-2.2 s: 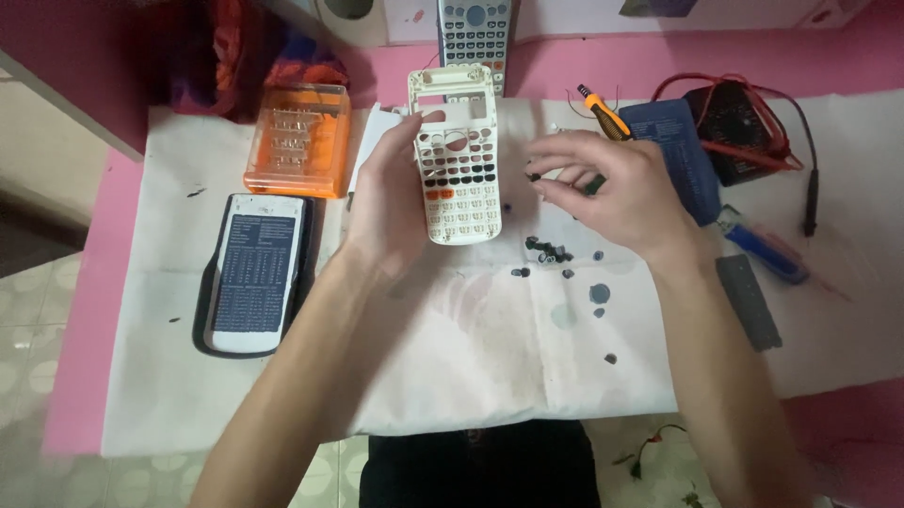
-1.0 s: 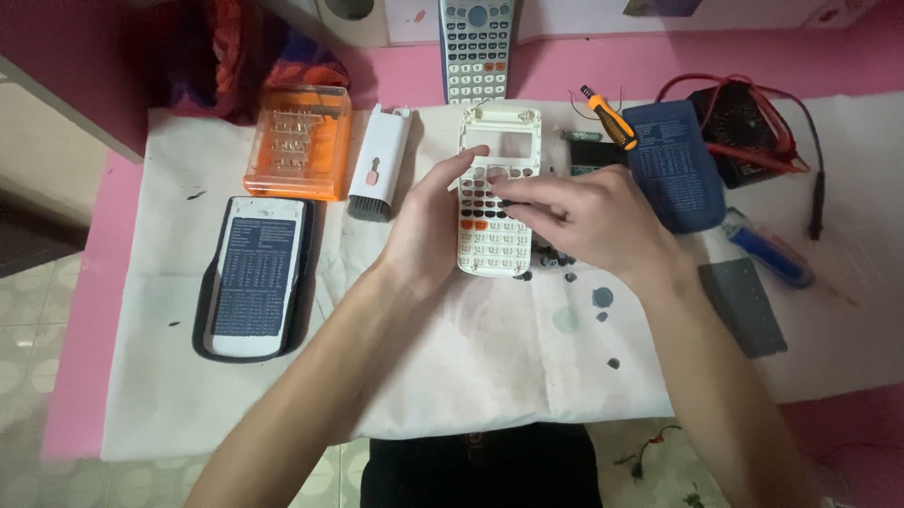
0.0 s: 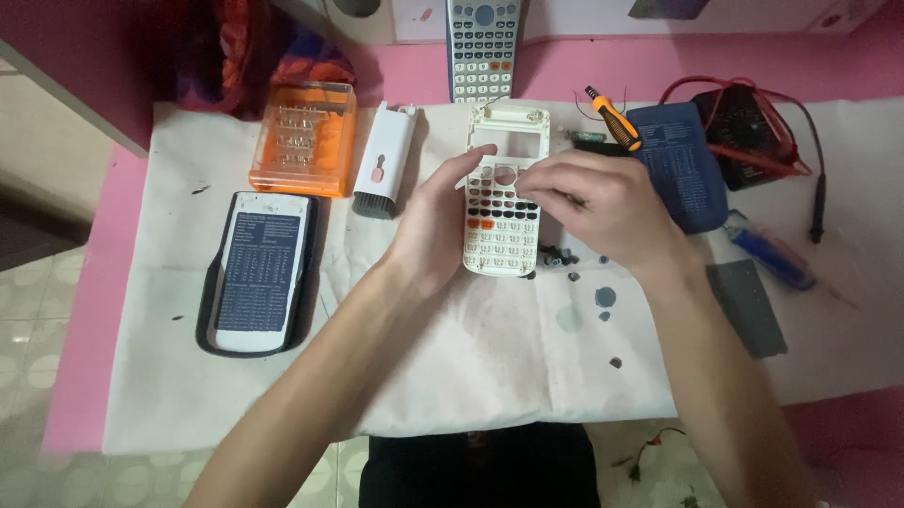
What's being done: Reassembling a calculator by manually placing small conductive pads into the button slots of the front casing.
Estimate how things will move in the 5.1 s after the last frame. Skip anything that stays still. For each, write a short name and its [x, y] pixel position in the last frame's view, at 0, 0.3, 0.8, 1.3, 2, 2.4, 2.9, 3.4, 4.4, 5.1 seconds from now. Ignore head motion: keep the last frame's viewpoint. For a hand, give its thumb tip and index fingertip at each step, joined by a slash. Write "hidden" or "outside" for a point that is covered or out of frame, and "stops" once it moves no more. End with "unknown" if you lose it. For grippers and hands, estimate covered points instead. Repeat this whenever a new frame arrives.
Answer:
white calculator front casing: [506, 189] [505, 188] [502, 188] [497, 187] [497, 181] [504, 188] [519, 179] [503, 201] [506, 405] [509, 404]
small black button pad: [508, 203] [508, 202] [506, 201] [502, 199] [502, 195] [509, 202] [524, 190] [511, 215] [519, 424] [525, 421]
left hand: [479, 151]/[502, 146] [479, 150]/[503, 144] [476, 149]/[498, 146] [480, 147]/[500, 145] [491, 167]/[492, 144] [502, 184]/[498, 151] [458, 136]/[427, 122] [314, 475]/[334, 491] [478, 449]/[477, 415] [476, 394]/[478, 396]
right hand: [524, 185]/[515, 185] [537, 197]/[530, 191] [527, 212]/[515, 208] [516, 217]/[511, 208] [549, 151]/[554, 158] [545, 165]/[534, 169] [548, 155]/[539, 162] [539, 173]/[532, 183] [557, 399]/[539, 375] [558, 400]/[539, 383]

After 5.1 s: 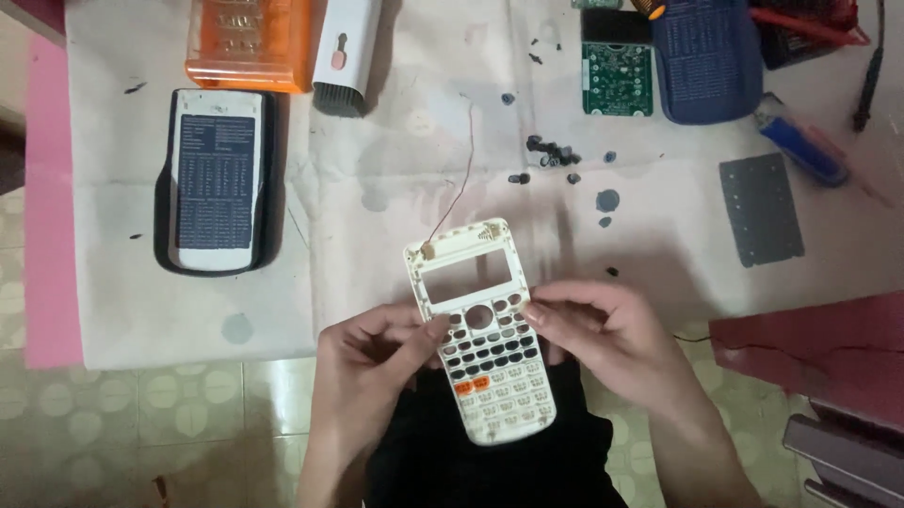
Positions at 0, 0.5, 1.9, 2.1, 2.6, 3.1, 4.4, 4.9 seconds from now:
white calculator front casing: [480, 332] [470, 323] [469, 303] [473, 302] [501, 305] [501, 303] [499, 301] [496, 308]
small black button pad: [497, 349] [486, 338] [485, 317] [489, 316] hidden hidden [512, 330] [512, 334]
small black button pad: [524, 178] [524, 178] [530, 183] [531, 248] [500, 328] [502, 333] [491, 333] [492, 333]
left hand: [441, 323]/[445, 324] [432, 313]/[431, 311] [434, 296]/[432, 292] [435, 294]/[433, 293] [469, 303]/[467, 296] [469, 304]/[467, 295] [451, 299]/[452, 290] [444, 266]/[455, 279]
right hand: [534, 326]/[517, 306] [543, 189]/[534, 160] [538, 190]/[537, 174] [541, 252]/[561, 225] [524, 337]/[511, 314] [528, 342]/[513, 319] [545, 282]/[540, 276] [546, 290]/[538, 300]

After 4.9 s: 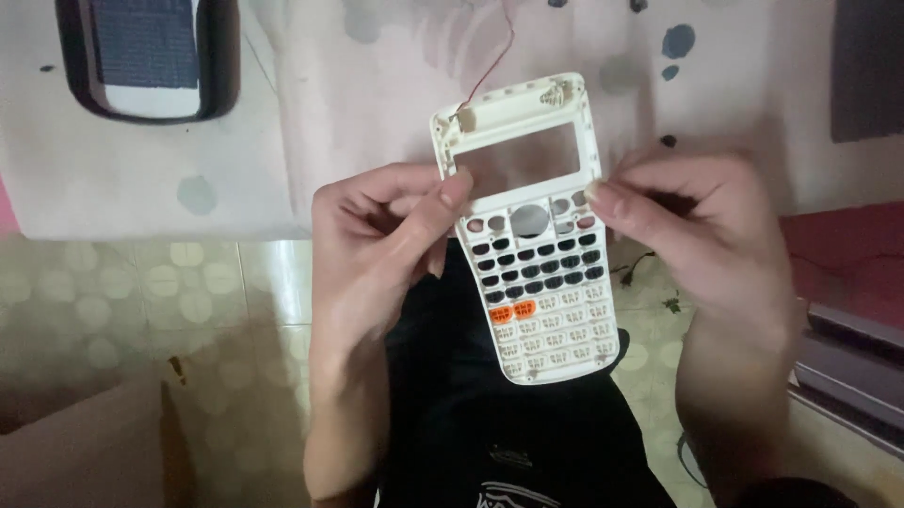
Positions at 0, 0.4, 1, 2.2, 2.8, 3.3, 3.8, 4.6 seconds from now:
small black button pad: [549, 265] [549, 256] [548, 255] [547, 249] [546, 243] [543, 244] [545, 246] hidden
small black button pad: [530, 271] [528, 262] [527, 259] [527, 254] [525, 249] [524, 249] [527, 252] hidden
small black button pad: hidden hidden hidden [632, 118] [639, 155] [630, 138] [628, 153] [515, 265]
left hand: [459, 182]/[473, 198] [446, 172]/[466, 167] [444, 164]/[473, 192] [447, 156]/[476, 154] [448, 151]/[476, 158] stops
right hand: [591, 205]/[578, 217] [665, 144]/[646, 129] [591, 51]/[565, 23] [612, 135]/[630, 87] [645, 146]/[618, 140] [652, 138]/[629, 110] [611, 179]/[641, 124] [530, 279]/[516, 264]

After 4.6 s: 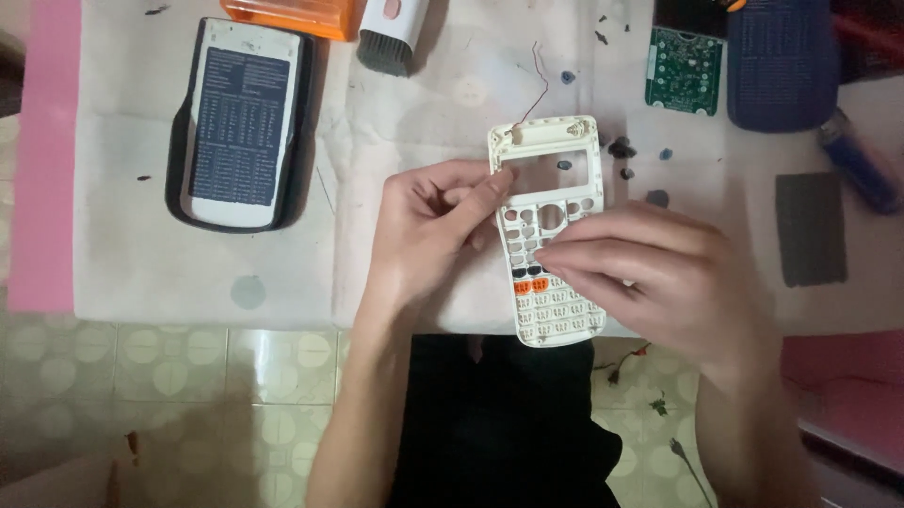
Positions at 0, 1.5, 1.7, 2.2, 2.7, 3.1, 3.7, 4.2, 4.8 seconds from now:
small black button pad: [626, 174] [626, 174] [626, 174] [626, 174] [626, 174] [626, 174] [626, 174] [627, 173] [623, 192]
left hand: [503, 176]/[519, 188] [503, 178]/[517, 183] [504, 176]/[521, 185] [503, 176]/[520, 185] [502, 176]/[521, 188] [499, 181]/[518, 178] [498, 176]/[508, 173] stops
right hand: [547, 272]/[540, 255] [549, 280]/[549, 266] [549, 290]/[543, 260] [547, 280]/[545, 254] [692, 180]/[705, 154] [689, 172]/[689, 150] [657, 179]/[653, 157] [633, 175]/[637, 171] [652, 211]/[655, 186]

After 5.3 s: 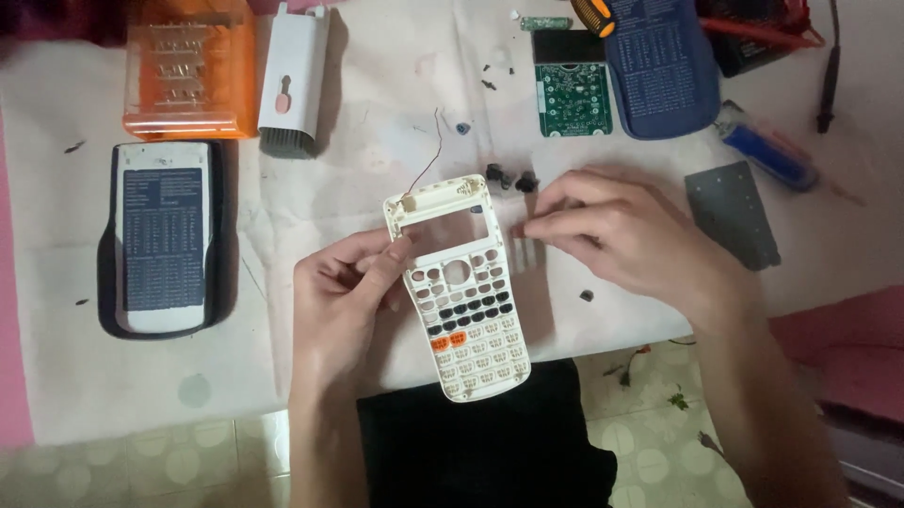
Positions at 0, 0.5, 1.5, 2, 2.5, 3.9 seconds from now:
small black button pad: [521, 230] [526, 226] [523, 222] [519, 222] [519, 227] [411, 322]
right hand: [552, 241]/[520, 229] [536, 234]/[526, 217] [533, 223]/[523, 210] [532, 230]/[524, 212] [531, 239]/[520, 214] [413, 323]/[418, 312]

